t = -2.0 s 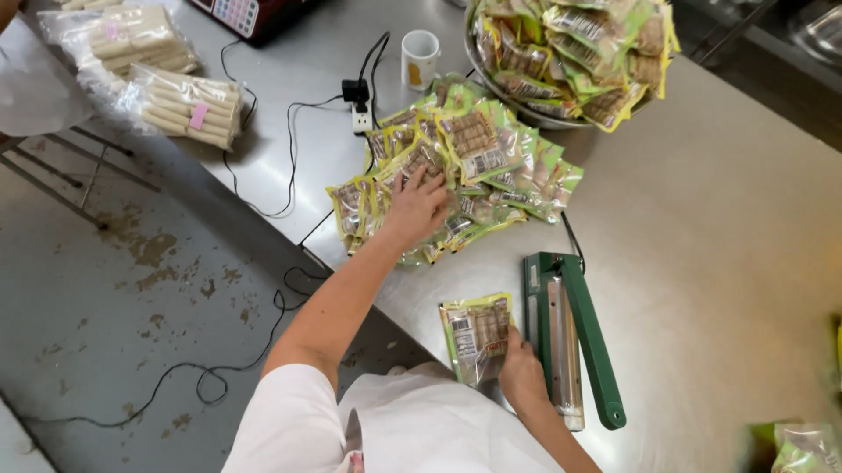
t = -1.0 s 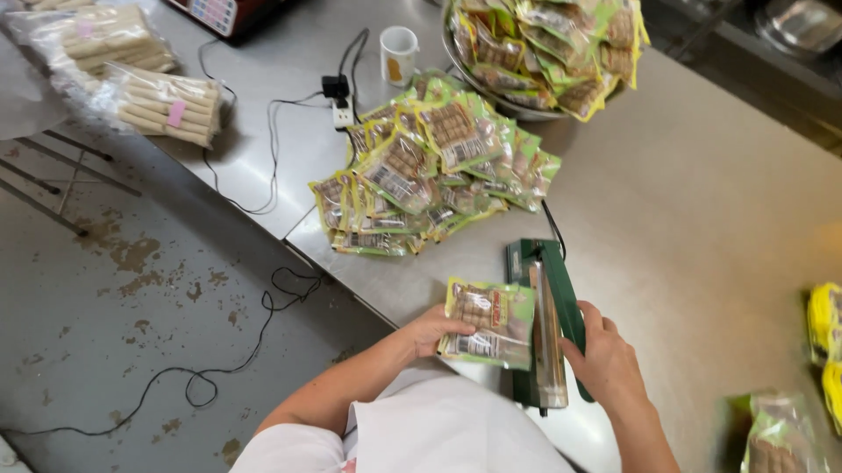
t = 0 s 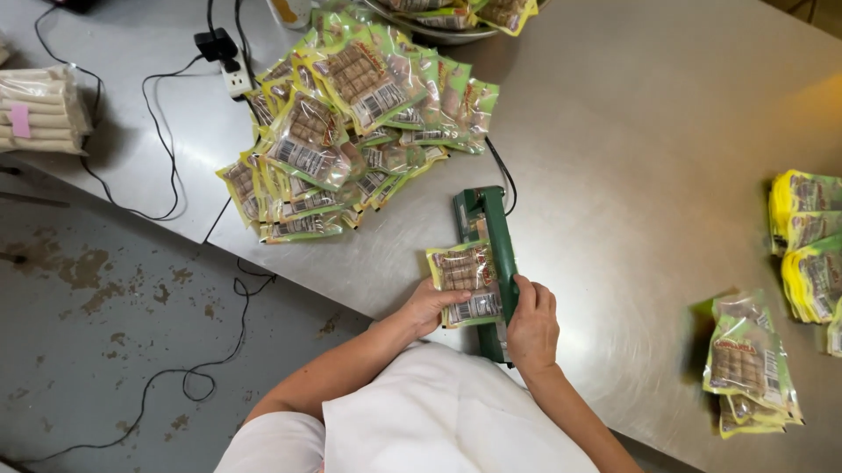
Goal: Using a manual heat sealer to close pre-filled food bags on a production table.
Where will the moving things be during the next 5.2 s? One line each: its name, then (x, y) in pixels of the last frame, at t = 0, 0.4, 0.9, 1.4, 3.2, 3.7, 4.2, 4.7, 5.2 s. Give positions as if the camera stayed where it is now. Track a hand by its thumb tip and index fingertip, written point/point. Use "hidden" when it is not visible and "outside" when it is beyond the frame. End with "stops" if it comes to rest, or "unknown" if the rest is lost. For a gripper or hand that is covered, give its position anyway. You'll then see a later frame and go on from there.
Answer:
green-yellow bag of rolls: (466, 282) (466, 289) (465, 285) (448, 283) (293, 131) (303, 132) stops
left hand: (475, 301)/(470, 281) (471, 301)/(472, 281) (470, 297)/(469, 278) (445, 300)/(438, 276) (376, 172)/(347, 135) (521, 342)/(497, 346) (531, 363)/(538, 360) (529, 390)/(523, 376) (537, 396)/(531, 377)
right hand: (525, 305)/(517, 280) (523, 306)/(520, 278) (524, 298)/(520, 276) (536, 297)/(528, 289) (544, 337)/(537, 299) unknown

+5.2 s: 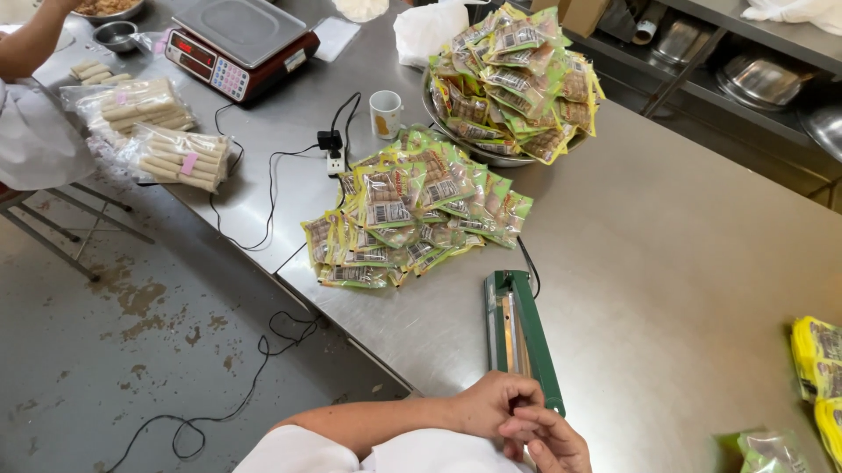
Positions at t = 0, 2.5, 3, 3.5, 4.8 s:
green-yellow bag of rolls: (774, 455) hidden hidden hidden (710, 421)
left hand: (538, 439)/(534, 421) (528, 423)/(525, 414) (441, 141)/(391, 86) (496, 295)/(489, 251) (470, 372)/(467, 382)
right hand: (531, 436)/(517, 413) (519, 418)/(518, 427) (563, 431)/(546, 418) unknown

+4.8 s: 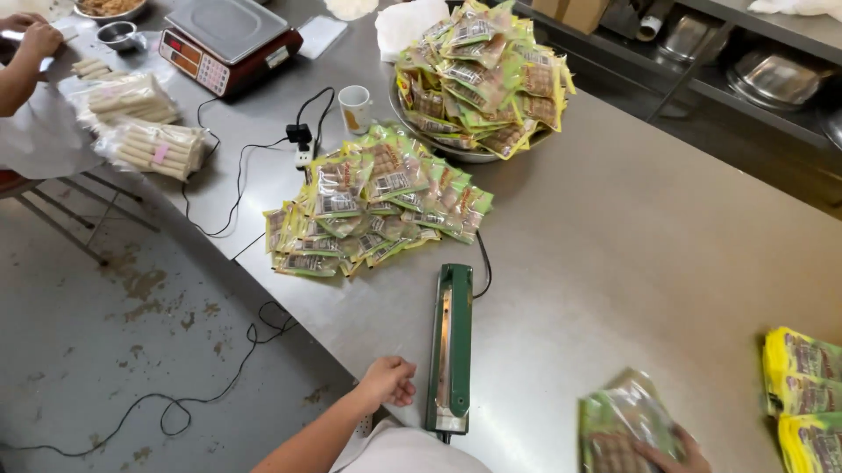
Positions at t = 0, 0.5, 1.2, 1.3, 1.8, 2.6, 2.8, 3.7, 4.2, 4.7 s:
green-yellow bag of rolls: hidden hidden (593, 448) (593, 448) (593, 448) (642, 472) (651, 460) (305, 347) (364, 325) (310, 263)
green-yellow bag of rolls: (626, 427) (549, 382) (568, 401) (566, 412) (601, 404) (625, 421) (606, 416) stops
left hand: (415, 367)/(413, 377) (382, 412)/(384, 413) (383, 390)/(385, 386) (384, 389)/(387, 384) (399, 382)/(400, 374) (384, 370)/(387, 371) (387, 371)/(389, 372) (433, 357)/(437, 356) (412, 332)/(423, 324) (398, 320)/(416, 303)
right hand: (625, 433)/(656, 415) (557, 362)/(576, 356) (597, 397)/(614, 380) (600, 410)/(614, 393) (643, 410)/(656, 404) (709, 444)/outside (726, 455)/outside (465, 375)/(479, 350) (479, 367)/(479, 354) (437, 336)/(440, 329)

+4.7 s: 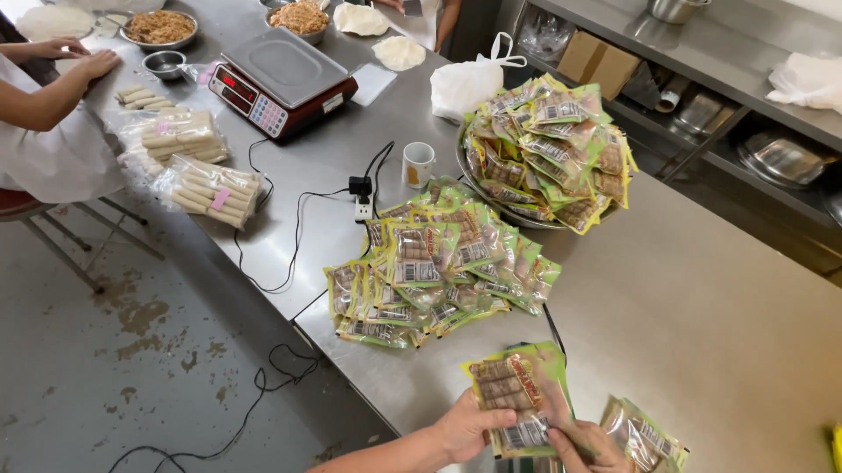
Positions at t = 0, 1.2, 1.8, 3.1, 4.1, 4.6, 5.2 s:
green manual heat sealer: (529, 465) (558, 438) (560, 398) (560, 408) (547, 449) (547, 449) (542, 430)
green-yellow bag of rolls: (521, 398) (525, 433) (519, 426) (520, 428) (443, 368) stops
green-yellow bag of rolls: (643, 438) (643, 438) (643, 438) (643, 438) (670, 456) (521, 467) (519, 439)
left hand: (516, 420)/(526, 397) (528, 442)/(523, 427) (522, 446)/(519, 428) (523, 446)/(519, 430) (464, 438)/(469, 423) (462, 402)/(518, 448) (514, 458)/(513, 426)
right hand: (552, 437)/(553, 427) (561, 452)/(569, 418) (563, 462)/(559, 430) (565, 459)/(562, 427) (672, 439)/(682, 450) (570, 445)/(557, 440) (565, 455)/(574, 428)

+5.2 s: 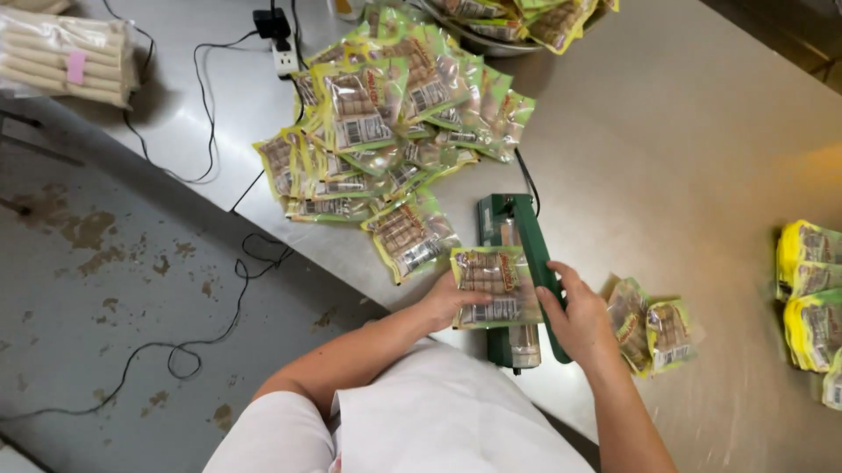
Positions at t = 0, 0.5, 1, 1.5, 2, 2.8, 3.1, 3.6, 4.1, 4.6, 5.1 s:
green-yellow bag of rolls: (495, 286) (491, 290) (488, 289) (488, 289) (441, 270) (415, 234) (408, 234) stops
green-yellow bag of rolls: (628, 322) (628, 322) (628, 322) (628, 322) (628, 322) (665, 318) (583, 315) (483, 298) (497, 286) (486, 286) (487, 287)
left hand: (491, 304)/(488, 276) (497, 304)/(492, 272) (494, 305)/(488, 275) (500, 303)/(482, 272) (452, 281)/(432, 252) (442, 285)/(448, 267) (489, 294)/(513, 322) (461, 306)/(467, 284) (500, 301)/(489, 270) (498, 300)/(476, 273) (495, 300)/(483, 276)
right hand: (540, 296)/(548, 270) (541, 302)/(535, 279) (540, 300)/(534, 277) (539, 300)/(535, 276) (561, 314)/(564, 297) (675, 326)/(678, 324) (648, 333)/(643, 328) (540, 288)/(553, 272) (544, 301)/(543, 276) (541, 308)/(531, 281) (542, 305)/(533, 279)

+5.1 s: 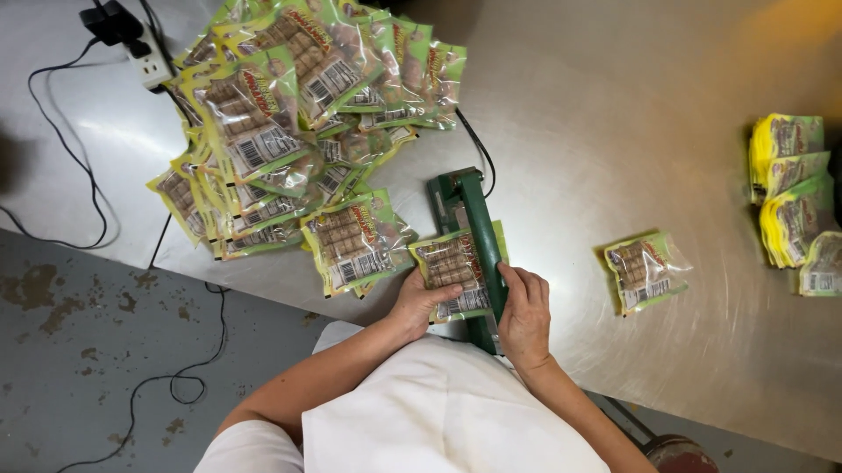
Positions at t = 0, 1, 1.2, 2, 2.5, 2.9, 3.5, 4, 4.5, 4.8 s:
green manual heat sealer: (474, 258) (486, 275) (486, 275) (486, 275) (489, 271) (483, 265) (479, 262) (477, 265) (480, 276) (485, 291)
green-yellow bag of rolls: (457, 273) (453, 300) (403, 279) (339, 240) stops
green-yellow bag of rolls: (645, 271) (645, 271) (645, 271) (539, 256) (464, 279) (465, 268) (455, 280) (456, 280) (454, 285) (390, 251)
left hand: (466, 290)/(449, 262) (446, 314)/(426, 293) (402, 299)/(365, 272) (487, 326)/(490, 290) (454, 305)/(452, 288) (469, 286)/(462, 270) (473, 284)/(450, 288) (471, 285)/(457, 287) (455, 305)/(443, 295) (390, 282)/(368, 261)
right hand: (515, 290)/(501, 264) (647, 259)/(650, 239) (684, 277)/(705, 261) (618, 295)/(639, 301) (512, 309)/(526, 269) (512, 286)/(510, 270) (516, 290)/(505, 271) (517, 289)/(504, 271) (523, 282)/(512, 275) (449, 319)/(436, 318)

